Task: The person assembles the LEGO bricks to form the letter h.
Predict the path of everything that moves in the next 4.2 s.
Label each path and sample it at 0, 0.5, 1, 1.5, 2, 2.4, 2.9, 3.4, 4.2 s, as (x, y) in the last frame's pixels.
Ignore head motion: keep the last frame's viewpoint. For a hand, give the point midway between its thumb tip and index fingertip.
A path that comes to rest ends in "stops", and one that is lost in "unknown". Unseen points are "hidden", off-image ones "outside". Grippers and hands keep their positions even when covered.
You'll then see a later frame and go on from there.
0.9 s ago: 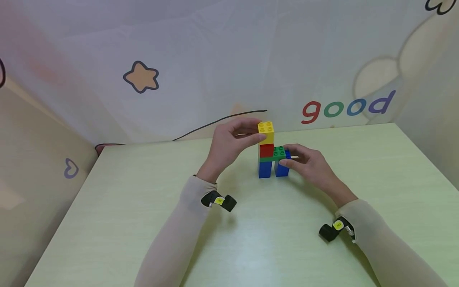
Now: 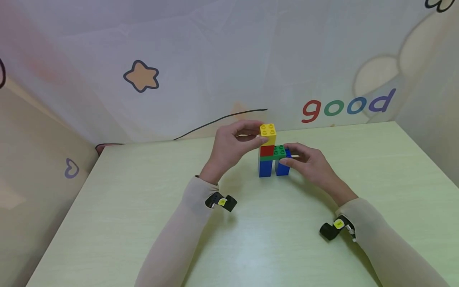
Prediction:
yellow LEGO brick: (268, 134) (268, 134) (267, 133) (267, 134) (267, 134) (267, 134) (267, 134) (265, 135) (258, 126)
left hand: (264, 133) (263, 133) (263, 133) (260, 140) (260, 154) (261, 155) (261, 156) (260, 157) (255, 154)

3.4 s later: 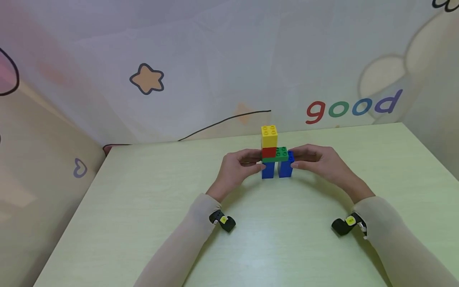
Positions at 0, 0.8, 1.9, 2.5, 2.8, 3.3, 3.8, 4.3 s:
yellow LEGO brick: (269, 136) (262, 127) (256, 125) (255, 130) (255, 131) (254, 135) (255, 138) (254, 139)
blue, green and red LEGO structure: (275, 159) (269, 156) (265, 154) (264, 157) stops
left hand: (264, 158) (258, 155) (256, 157) (256, 160) stops
right hand: (289, 156) (285, 154) (280, 156) (279, 159) stops

